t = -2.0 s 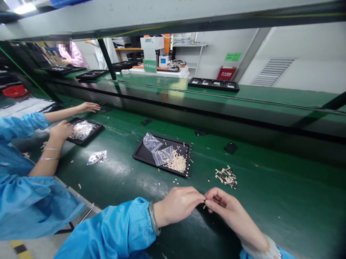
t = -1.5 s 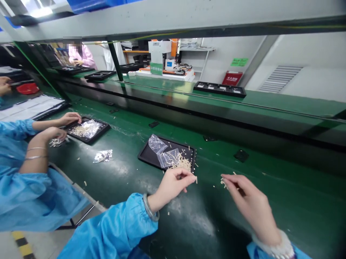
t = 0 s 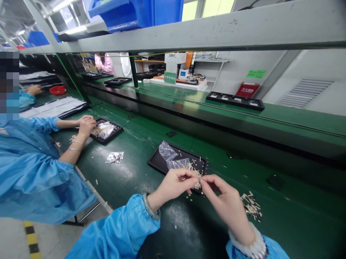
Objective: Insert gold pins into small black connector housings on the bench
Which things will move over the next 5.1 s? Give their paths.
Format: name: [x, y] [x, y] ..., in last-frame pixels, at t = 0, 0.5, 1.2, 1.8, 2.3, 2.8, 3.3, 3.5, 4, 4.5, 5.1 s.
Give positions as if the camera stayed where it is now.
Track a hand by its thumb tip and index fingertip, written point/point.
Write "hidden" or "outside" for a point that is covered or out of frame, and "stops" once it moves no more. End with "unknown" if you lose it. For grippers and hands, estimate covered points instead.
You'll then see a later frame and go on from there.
left hand: [200, 180]/[199, 182] [195, 177]/[197, 179] [193, 171]/[193, 175] [192, 169]/[190, 173] [196, 173]/[196, 175] [194, 174]/[196, 178] [194, 176]/[196, 179] [193, 175]/[196, 178] [194, 178]/[197, 180] [194, 172]/[195, 177] [193, 175]/[197, 178]
right hand: [201, 181]/[199, 183] [202, 183]/[198, 181] [206, 173]/[204, 174] [202, 172]/[199, 169] [199, 179]/[195, 176] [199, 179]/[196, 177] [199, 179]/[196, 178] [198, 179]/[195, 178] [200, 180]/[196, 179] [206, 172]/[205, 172] [200, 180]/[196, 176]

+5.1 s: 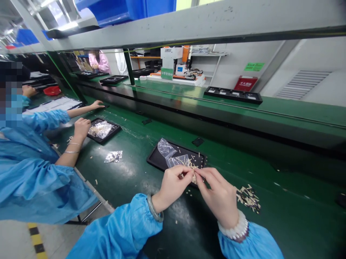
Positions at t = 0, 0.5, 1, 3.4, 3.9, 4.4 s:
flat black plastic housing: [146, 122] [146, 122] [146, 122] hidden [289, 246] [277, 226]
right hand: [198, 175]/[195, 172] [206, 168]/[205, 169] [198, 170]/[194, 170] [251, 219]/[255, 230] outside [267, 218]/[247, 210]

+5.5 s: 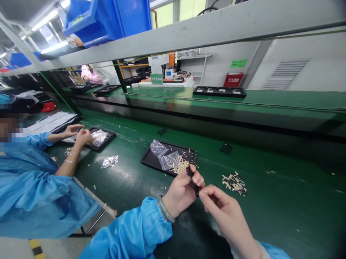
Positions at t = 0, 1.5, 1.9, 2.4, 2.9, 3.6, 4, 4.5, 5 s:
flat black plastic housing: [193, 181] [189, 180] [190, 182] [189, 181] [188, 175] [208, 182] [203, 185] stops
left hand: [196, 176]/[193, 171] [188, 171]/[188, 170] [186, 178]/[188, 179] [185, 175]/[189, 177] [188, 167]/[190, 166] [203, 179]/[208, 182] [200, 177]/[204, 181] [200, 177]/[204, 183] [202, 179]/[206, 185]
right hand: [199, 192]/[202, 201] [206, 196]/[203, 198] [207, 196]/[204, 200] [206, 200]/[202, 197] [208, 203]/[202, 198] [213, 188]/[209, 185] [212, 190]/[209, 190] [209, 191]/[209, 194] [209, 193]/[210, 197]

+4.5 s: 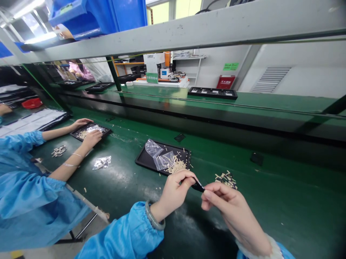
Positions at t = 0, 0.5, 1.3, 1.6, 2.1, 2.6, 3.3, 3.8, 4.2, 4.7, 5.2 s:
flat black plastic housing: [197, 186] [198, 188] [201, 185] [213, 152] [198, 136] [211, 144] stops
left hand: [194, 177]/[198, 183] [196, 179]/[200, 185] [194, 180]/[200, 183] [194, 182]/[200, 171] [207, 197]/[213, 194] [209, 208]/[213, 205] [167, 133]/[165, 137] [165, 129]/[163, 131] [209, 251]/[211, 232] [212, 226]/[212, 221] [200, 189]/[205, 193]
right hand: [203, 191]/[203, 194] [203, 193]/[204, 197] [208, 184]/[200, 187] [222, 158]/[218, 156] [203, 136]/[201, 137] [192, 142]/[192, 144] [233, 189]/[231, 186] [236, 189]/[234, 187] [237, 186]/[233, 186] [211, 181]/[206, 179] [206, 179]/[202, 175]

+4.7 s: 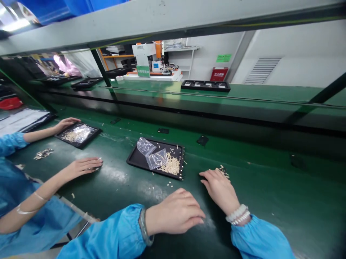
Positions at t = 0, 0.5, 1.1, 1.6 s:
left hand: [205, 224]/[205, 218] [192, 188]/[197, 191] [175, 168]/[178, 170] [175, 171]/[180, 170]
right hand: [204, 177]/[200, 175] [198, 176]/[195, 172] [179, 176]/[178, 170] [176, 174]/[175, 179]

